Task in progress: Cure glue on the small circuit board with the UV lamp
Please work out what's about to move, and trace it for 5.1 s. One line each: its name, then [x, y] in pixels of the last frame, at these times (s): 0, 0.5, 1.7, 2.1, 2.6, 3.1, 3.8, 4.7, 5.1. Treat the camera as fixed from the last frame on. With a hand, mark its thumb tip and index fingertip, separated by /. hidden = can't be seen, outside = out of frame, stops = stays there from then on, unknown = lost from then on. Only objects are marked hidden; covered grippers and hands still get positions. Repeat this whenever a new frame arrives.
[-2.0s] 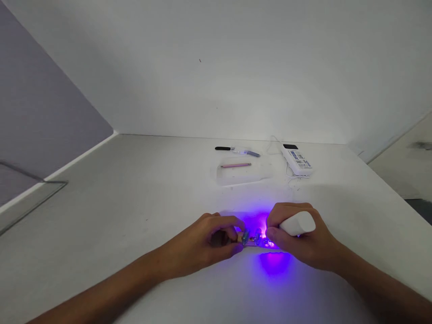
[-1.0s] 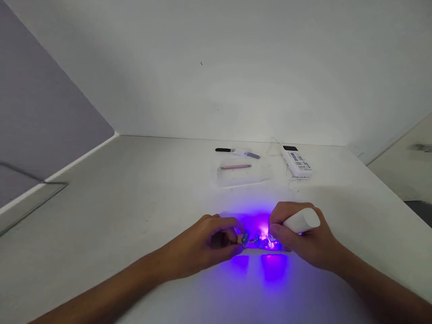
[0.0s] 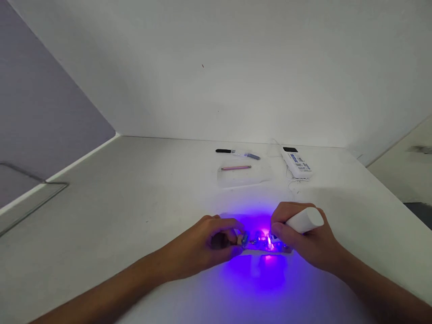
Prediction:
left hand: [241, 248]/[245, 248] [241, 248]/[243, 248] [241, 248]/[242, 247] [241, 249]/[246, 244] [242, 248]/[246, 243] [239, 250]/[235, 251] stops
right hand: [273, 226]/[281, 240] [273, 227]/[282, 240] [274, 225]/[284, 241] [283, 225]/[284, 237] [287, 226]/[287, 234] [270, 221]/[278, 235] stops

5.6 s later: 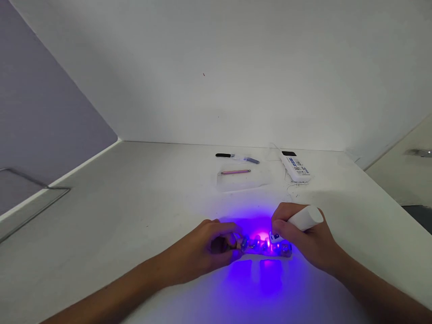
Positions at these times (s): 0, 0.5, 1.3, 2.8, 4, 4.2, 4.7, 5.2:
left hand: [240, 253]/[234, 255] [240, 252]/[237, 253] [240, 253]/[236, 254] [240, 253]/[241, 252] [242, 252]/[245, 252] [242, 251]/[245, 251] stops
right hand: [271, 223]/[280, 238] [271, 225]/[280, 239] [272, 224]/[281, 238] [272, 230]/[281, 244] [271, 232]/[283, 245] [271, 231]/[282, 244] [275, 228]/[285, 243] [275, 224]/[281, 240]

